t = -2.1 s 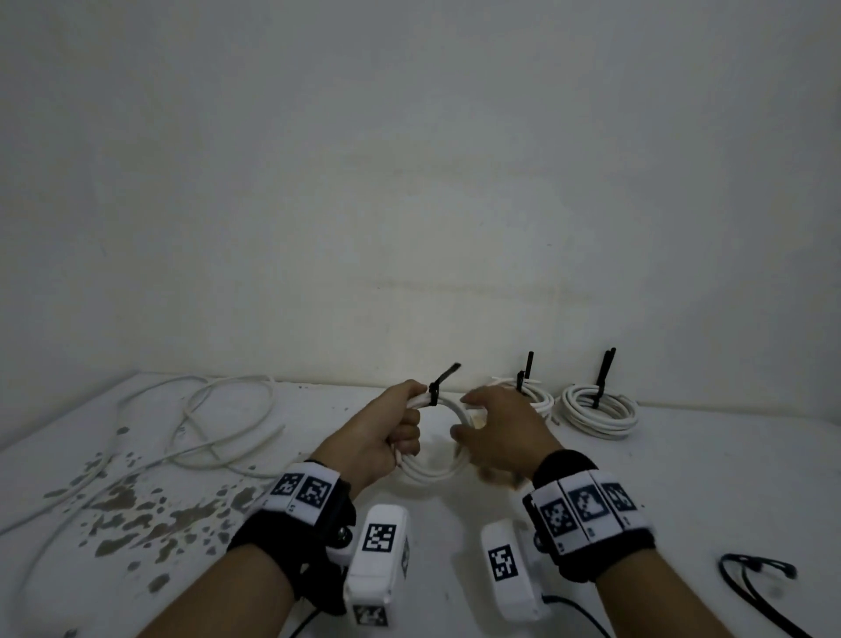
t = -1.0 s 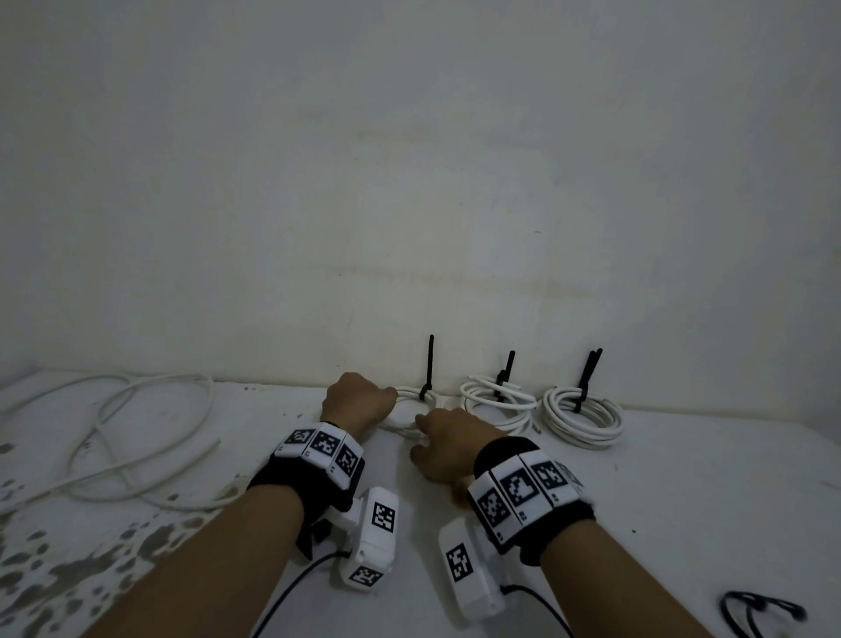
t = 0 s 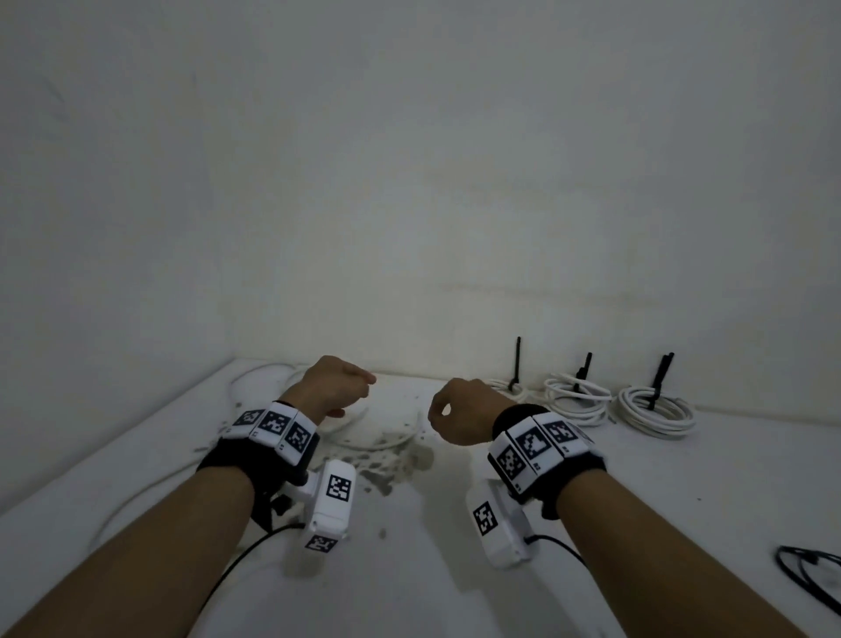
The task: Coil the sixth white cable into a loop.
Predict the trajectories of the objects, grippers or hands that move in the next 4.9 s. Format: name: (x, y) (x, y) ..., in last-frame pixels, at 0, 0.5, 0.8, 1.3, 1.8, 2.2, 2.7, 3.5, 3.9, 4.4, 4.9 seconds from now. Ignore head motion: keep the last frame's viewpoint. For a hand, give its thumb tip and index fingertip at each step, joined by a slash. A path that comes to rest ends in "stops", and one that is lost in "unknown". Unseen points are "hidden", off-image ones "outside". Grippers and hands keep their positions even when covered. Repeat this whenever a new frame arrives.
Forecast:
white cable: (357, 445) (357, 445) (245, 406) (327, 350) (431, 329) (510, 291) (526, 315) (463, 300) (462, 262) (445, 289) (478, 390)
left hand: (359, 388)/(374, 382) (240, 432)/(250, 414) (253, 444)/(245, 452) (290, 377)/(273, 395) (416, 413)/(416, 437) (523, 360)/(512, 405) (555, 333)/(541, 378) (464, 312)/(437, 323) (424, 331)/(398, 360) (362, 300)/(366, 309) (457, 361)/(469, 379)
right hand: (433, 418)/(430, 421) (323, 450)/(318, 421) (316, 395)/(319, 401) (389, 260)/(375, 268) (510, 191)/(488, 189) (538, 235)/(536, 200) (541, 259)/(547, 310) (477, 301)/(480, 311) (536, 256)/(533, 279) (508, 336)/(524, 362) (468, 373)/(489, 392)

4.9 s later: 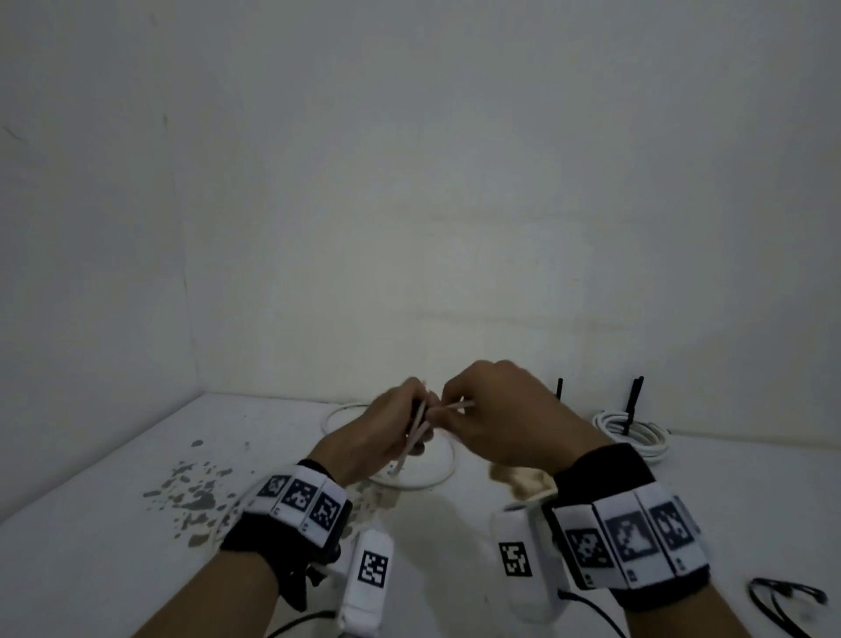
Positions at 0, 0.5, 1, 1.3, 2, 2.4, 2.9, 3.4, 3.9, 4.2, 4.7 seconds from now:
white cable: (420, 424) (460, 425) (431, 409) (433, 403) (378, 382) (376, 402) (425, 411) (447, 420) (450, 422) (452, 415) (445, 421)
left hand: (420, 391)/(429, 410) (453, 393)/(431, 412) (401, 377)/(398, 395) (414, 361)/(393, 387) (323, 363)/(308, 390) (328, 370)/(328, 388) (419, 359)/(418, 392) (455, 374)/(467, 410) (442, 374)/(414, 402) (447, 360)/(429, 401) (431, 352)/(398, 398)
right hand: (424, 405)/(446, 424) (483, 374)/(525, 399) (503, 380)/(504, 418) (509, 360)/(527, 393) (460, 439)/(473, 468) (409, 471)/(405, 469) (430, 422)/(432, 455) (458, 375)/(463, 399) (458, 412)/(472, 395) (477, 392)/(489, 420) (502, 380)/(498, 394)

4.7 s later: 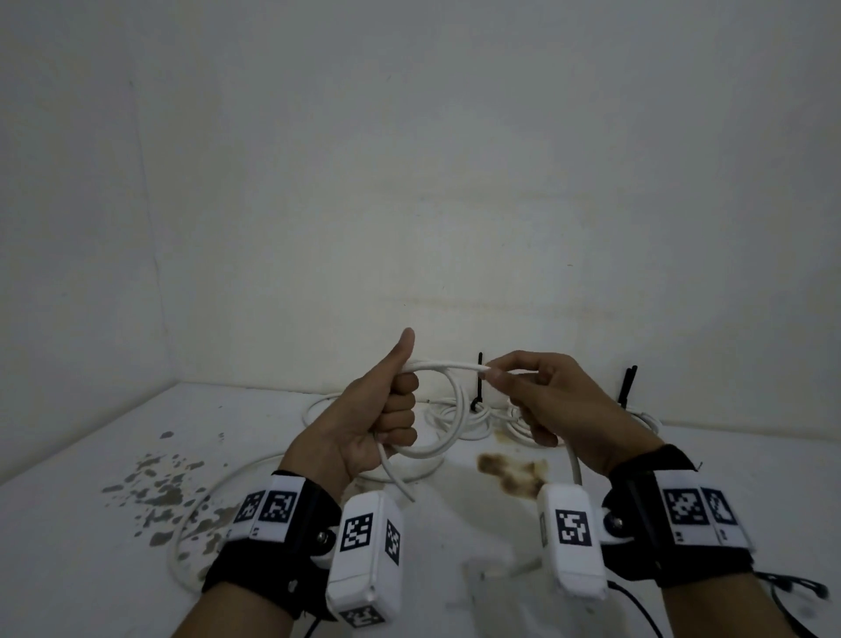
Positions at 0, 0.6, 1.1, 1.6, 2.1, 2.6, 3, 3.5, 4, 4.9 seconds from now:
white cable: (431, 408) (382, 391) (385, 395) (402, 389) (405, 390) (460, 431) (436, 427) (421, 422) (438, 415) (440, 397)
left hand: (416, 333)/(380, 383) (342, 349)/(333, 378) (346, 350)/(351, 372) (361, 337)/(380, 362) (384, 339)/(387, 366) (452, 374)/(446, 412) (445, 369)/(417, 399) (425, 357)/(390, 390) (445, 371)/(427, 383) (407, 340)/(446, 376)
right hand: (493, 364)/(488, 379) (471, 421)/(440, 410) (423, 443)/(430, 420) (397, 423)/(434, 413) (411, 378)/(418, 356) (480, 337)/(486, 349) (469, 380)/(462, 395) (455, 388)/(440, 370) (453, 390)/(459, 387) (460, 350)/(463, 388)

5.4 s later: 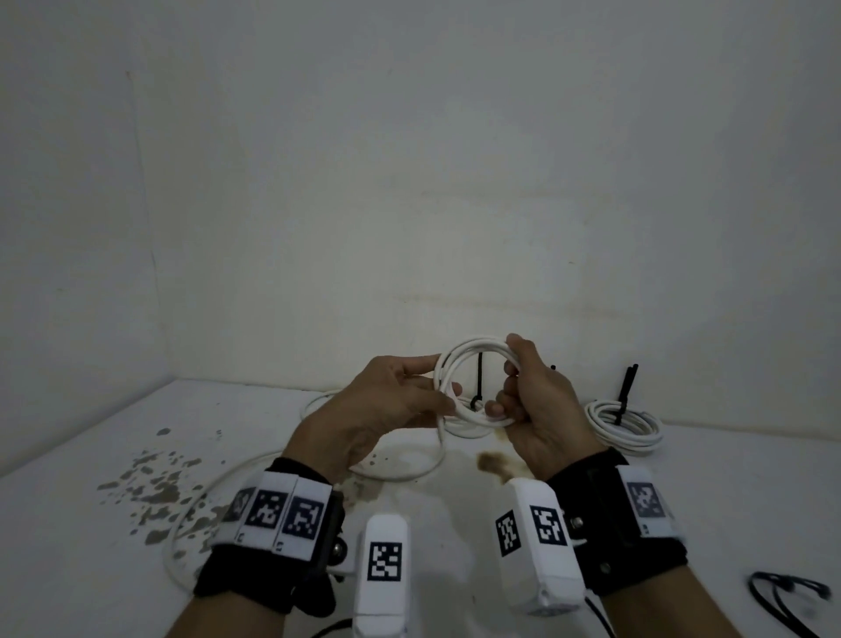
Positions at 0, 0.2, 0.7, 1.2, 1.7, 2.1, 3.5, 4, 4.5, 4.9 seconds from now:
white cable: (477, 383) (477, 380) (484, 376) (475, 376) (456, 384) (465, 378) (449, 394) (434, 390) (431, 398) (457, 415)
left hand: (452, 404)/(461, 368) (448, 382)/(457, 368) (441, 383)/(459, 361) (455, 370)/(465, 361) (464, 355)/(466, 378) (466, 384)/(470, 369) (427, 342)/(431, 383) (407, 347)/(410, 363) (408, 354)/(390, 375) (450, 360)/(445, 389)
right hand: (509, 336)/(511, 368) (510, 338)/(515, 371) (504, 345)/(519, 371) (498, 358)/(512, 375) (488, 373)/(491, 383) (506, 361)/(510, 378) (484, 342)/(462, 375) (470, 354)/(446, 370) (461, 372)/(447, 383) (470, 347)/(473, 393)

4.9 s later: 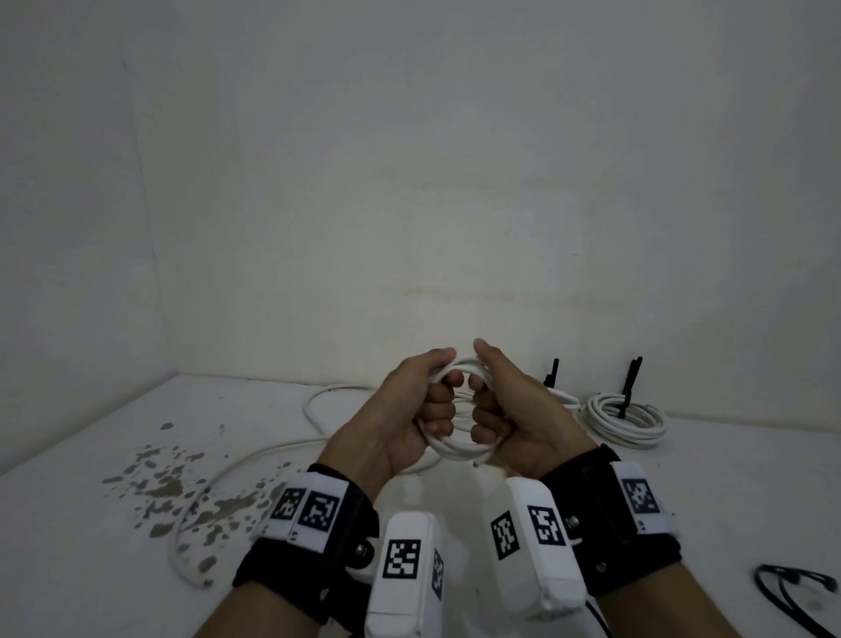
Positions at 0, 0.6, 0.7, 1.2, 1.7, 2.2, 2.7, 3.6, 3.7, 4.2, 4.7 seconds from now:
white cable: (460, 408) (443, 389) (442, 391) (434, 381) (423, 377) (427, 379) (431, 380) (445, 394) (457, 393) (465, 401) (530, 441)
left hand: (452, 353)/(448, 382) (418, 341)/(405, 365) (415, 345)/(400, 367) (409, 334)/(394, 359) (400, 330)/(384, 353) (407, 330)/(392, 356) (412, 322)/(403, 357) (424, 343)/(421, 368) (435, 337)/(436, 369) (446, 346)/(450, 379) (508, 389)/(526, 419)
right hand: (472, 340)/(476, 385) (473, 357)/(452, 382) (473, 376)/(453, 384) (480, 360)/(470, 362) (460, 371)/(452, 365) (462, 340)/(443, 361) (469, 360)/(450, 366) (470, 348)/(457, 374) (483, 341)/(473, 366) (499, 345)/(490, 370) (660, 413)/(670, 458)

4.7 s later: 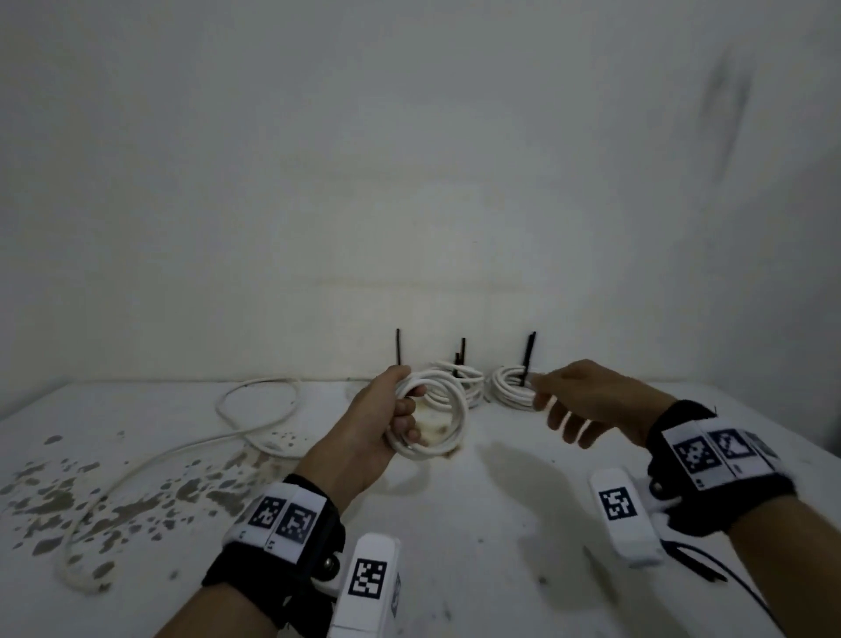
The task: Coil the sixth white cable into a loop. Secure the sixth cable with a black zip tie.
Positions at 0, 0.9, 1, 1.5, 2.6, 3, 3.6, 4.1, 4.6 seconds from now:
white cable: (428, 413) (573, 454) (575, 455) (523, 442) (380, 433) (382, 433) (381, 430) (383, 428) (379, 421)
black zip tie: (694, 562) (668, 526) (678, 511) (576, 410) (387, 389) (401, 400) (400, 391) (397, 402) (382, 383)
left hand: (409, 369)/(423, 393) (554, 407)/(572, 433) (555, 407)/(574, 432) (506, 394)/(519, 419) (382, 383)/(382, 397) (393, 381)/(402, 375) (393, 384)/(407, 378) (400, 373)/(412, 378) (376, 363)/(387, 390)
right hand: (535, 378)/(545, 415) (634, 494)/(653, 506) (635, 466)/(652, 486) (568, 382)/(569, 392) (381, 408)/(390, 408) (415, 368)/(417, 357) (416, 367)/(406, 358) (409, 366)/(409, 380) (394, 343)/(407, 366)

